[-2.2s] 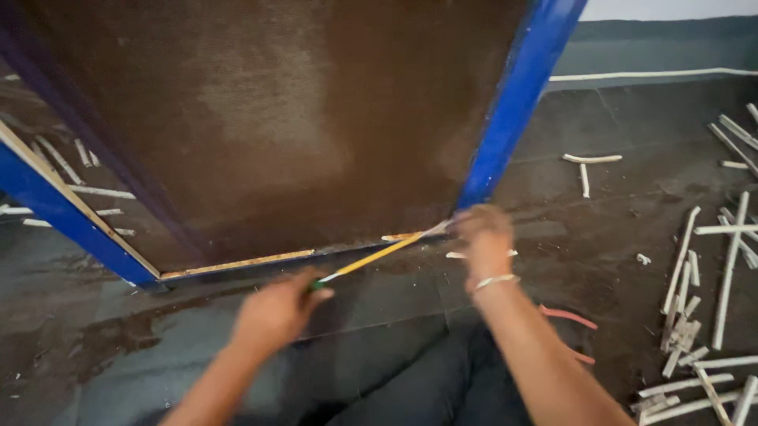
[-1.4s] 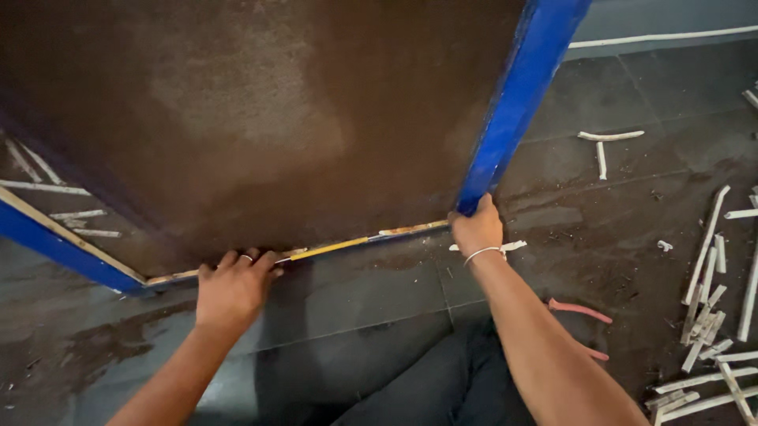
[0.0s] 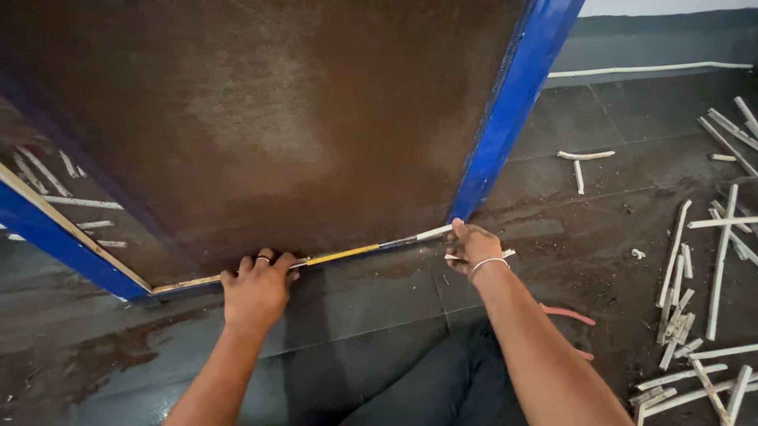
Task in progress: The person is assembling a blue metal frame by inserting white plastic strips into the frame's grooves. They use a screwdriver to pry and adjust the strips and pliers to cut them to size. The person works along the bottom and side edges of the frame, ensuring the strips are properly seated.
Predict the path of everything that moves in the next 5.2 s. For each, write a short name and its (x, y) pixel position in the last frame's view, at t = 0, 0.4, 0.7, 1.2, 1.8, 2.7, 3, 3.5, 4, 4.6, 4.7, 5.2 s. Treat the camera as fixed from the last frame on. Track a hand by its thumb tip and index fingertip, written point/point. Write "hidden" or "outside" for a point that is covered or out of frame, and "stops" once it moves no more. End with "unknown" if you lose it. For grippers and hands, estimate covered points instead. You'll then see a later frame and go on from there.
green-handled screwdriver with yellow shaft: (326, 258) (330, 256) (330, 258) (332, 260) (331, 267) (331, 272) (327, 271) (326, 268) (328, 262) (327, 264) (326, 265) (302, 256)
white strip piece with brown underside: (435, 232) (417, 230) (437, 233) (435, 228) (443, 239) (448, 239) (443, 237) (431, 238) (439, 235) (436, 248) (431, 251) (419, 276)
left hand: (294, 275)/(286, 262) (299, 273)/(290, 259) (300, 274)/(289, 258) (304, 273)/(287, 255) (276, 274)/(277, 261) (274, 277)/(277, 266) (272, 277)/(274, 263) (269, 271)/(272, 262) (272, 270)/(274, 256) (272, 268)/(274, 249) (272, 269)/(274, 253) (247, 264)/(255, 248)
right hand: (456, 219)/(454, 230) (429, 234)/(434, 229) (451, 221)/(455, 227) (439, 224)/(450, 227) (446, 229)/(453, 243) (483, 225)/(467, 228) (475, 228)/(466, 225) (478, 226)/(476, 231) (481, 221)/(479, 229) (466, 235)/(461, 233) (466, 235)/(464, 232) (440, 232)/(444, 219)

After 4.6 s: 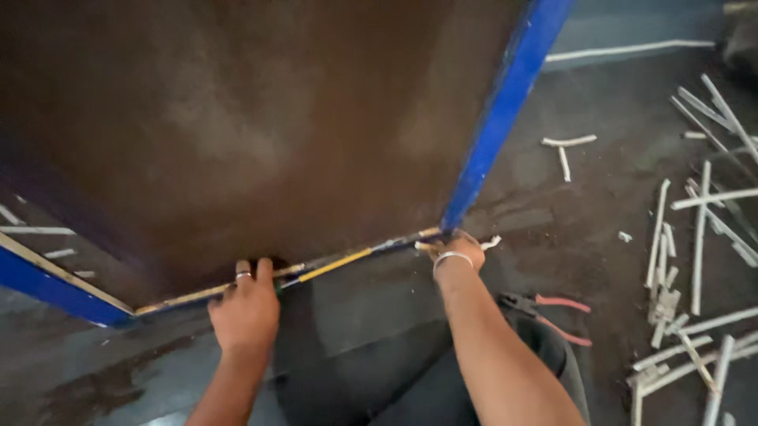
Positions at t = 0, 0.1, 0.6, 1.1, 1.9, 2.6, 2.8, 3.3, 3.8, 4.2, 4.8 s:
green-handled screwdriver with yellow shaft: (317, 272) (316, 273) (290, 266) (238, 283) (316, 219) (336, 225) (346, 212) (350, 215) (372, 199) (377, 192) (390, 191)
red-handled pliers: (545, 312) (545, 312) (545, 312) (545, 312) (545, 312) (545, 312) (545, 312) (545, 312) (545, 312) (560, 275) (675, 0)
blue-framed glass door panel: (261, 140) (261, 140) (252, 137) (177, 157) (179, 173) (182, 170) (182, 172) (181, 171) (169, 154) stops
white strip piece with brown underside: (430, 247) (425, 251) (420, 281) stops
left hand: (259, 282)/(259, 261) (258, 283)/(259, 266) (231, 280)/(239, 262) (165, 313)/(159, 299) (230, 150)/(259, 171) (308, 158)/(311, 184) (319, 146)/(322, 176) (324, 146)/(324, 178) (396, 135)/(378, 161) (410, 112)/(395, 137) (434, 122)/(434, 105)
right hand: (455, 229)/(449, 228) (455, 230)/(452, 227) (430, 229)/(433, 215) (380, 239)/(398, 225) (382, 240)/(398, 228) (382, 238)/(400, 226) (382, 239)/(401, 226) (382, 238)/(398, 227) (512, 293)/(512, 246) (537, 262)/(547, 258) (519, 72)/(509, 30)

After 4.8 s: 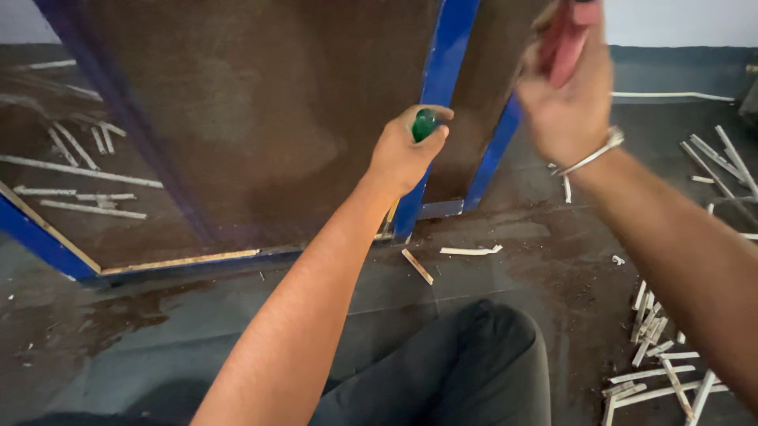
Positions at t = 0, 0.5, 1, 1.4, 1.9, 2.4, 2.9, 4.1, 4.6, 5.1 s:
green-handled screwdriver with yellow shaft: (400, 187) (401, 189) (401, 188) (397, 187) (404, 279) (349, 323) (294, 301) (474, 260) (478, 264) (454, 264)
red-handled pliers: (566, 41) (465, 97) (515, 291) (515, 294) (515, 300) stops
blue-framed glass door panel: (227, 130) (227, 130) (227, 130) (225, 132) (230, 144) (217, 138) (222, 146) (236, 155) stops
left hand: (444, 133)/(446, 119) (439, 135)/(443, 123) (442, 141)/(441, 133) (435, 155)/(436, 148) (455, 371)/(435, 338) (327, 412)/(343, 396) (275, 312)/(271, 306) (369, 261)/(363, 243) (368, 250)/(364, 246) (366, 250)/(362, 246)
right hand: (514, 97)/(507, 63) (471, 141)/(462, 105) (521, 310)/(526, 301) (414, 176)/(402, 186) (408, 180)/(405, 184) (409, 180)/(410, 182) (410, 180)/(403, 184) (527, 282)/(521, 261) (528, 285)/(524, 264) (509, 305)/(479, 262)

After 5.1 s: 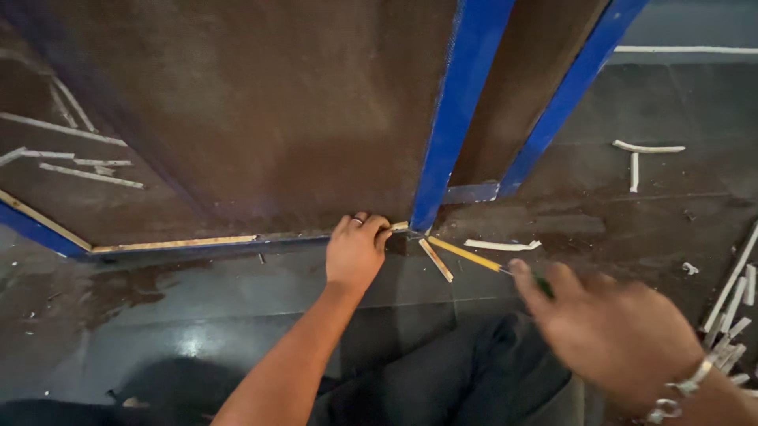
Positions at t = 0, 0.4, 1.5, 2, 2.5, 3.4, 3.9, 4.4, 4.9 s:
green-handled screwdriver with yellow shaft: (488, 264) (503, 261) (477, 281) stops
short white strip piece with tan underside: (398, 226) (397, 220) (401, 220) (392, 219) (385, 219) (383, 223) (388, 222) (382, 223) (408, 220)
left hand: (388, 232)/(383, 227) (389, 230)/(385, 217) (399, 220)/(387, 217) (392, 221)/(375, 224) (391, 219)/(384, 227) (385, 222)/(369, 228) (383, 217)/(375, 221) (372, 223)/(368, 221) (409, 221)/(397, 214)
right hand: (552, 321)/(519, 264) (540, 285)/(528, 266) (427, 192)/(451, 183) stops

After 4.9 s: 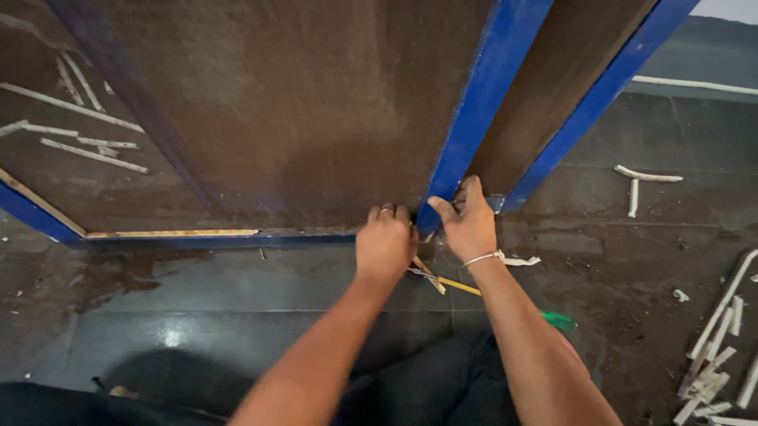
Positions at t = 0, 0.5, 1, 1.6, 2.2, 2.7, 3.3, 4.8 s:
green-handled screwdriver with yellow shaft: (476, 291) (476, 291) (476, 291) (476, 291) (476, 291) (500, 297) (458, 273) (277, 180)
red-handled pliers: (566, 343) (566, 343) (566, 343) (566, 343) (566, 343) (566, 343) hidden (461, 230)
blue-framed glass door panel: (246, 118) (251, 120) (245, 121) (244, 122) (332, 112) (422, 134) (442, 110) (442, 110)
short white strip piece with tan underside: (411, 227) (405, 223) (397, 220) (365, 270) (289, 293) stops
left hand: (411, 228)/(400, 220) (407, 224)/(396, 219) (401, 224)/(393, 225) (378, 272)/(364, 269) (180, 217)/(149, 176) (298, 246)/(244, 200) (274, 217)/(241, 237) (297, 167)/(304, 150)
right hand: (432, 198)/(453, 191) (431, 201)/(454, 195) (435, 201)/(455, 192) (436, 198)/(459, 192) (534, 207)/(550, 199) (554, 329)/(562, 297) (491, 299)/(483, 272) (443, 233)/(438, 227)

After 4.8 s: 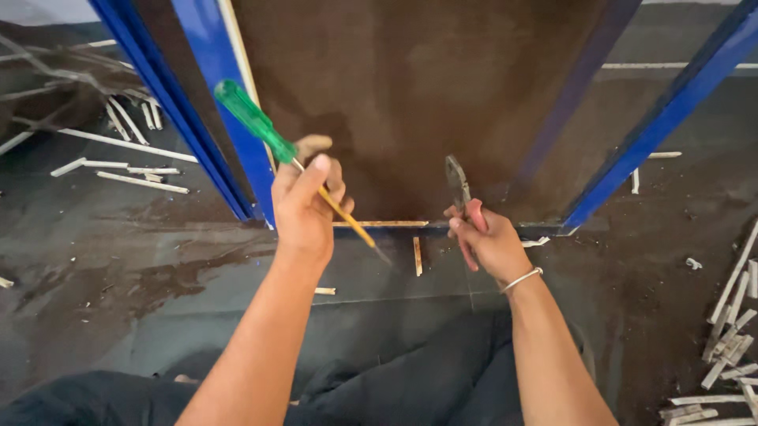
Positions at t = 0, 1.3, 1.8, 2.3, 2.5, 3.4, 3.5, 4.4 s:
green-handled screwdriver with yellow shaft: (306, 173) (349, 175) (363, 166) (379, 157) (378, 156) (346, 191) (364, 230) (454, 249)
red-handled pliers: (467, 211) (459, 202) (450, 54) (427, 104) (480, 162) (468, 285) stops
blue-framed glass door panel: (450, 116) (450, 116) (450, 116) (450, 116) (450, 116) (425, 100) (430, 98) (421, 110)
left hand: (320, 164)/(324, 151) (368, 152)/(362, 164) (408, 155)/(404, 162) (420, 153)/(418, 148) (421, 145)/(419, 145) (278, 179)/(272, 176) (281, 180)/(281, 182) (290, 179)/(290, 182)
right hand: (452, 220)/(447, 217) (450, 227)/(450, 208) (445, 78)/(453, 44) (454, 129)/(458, 103) (498, 192)/(499, 176) (389, 166)/(385, 163) (411, 252)/(401, 239) (494, 267)/(482, 242)

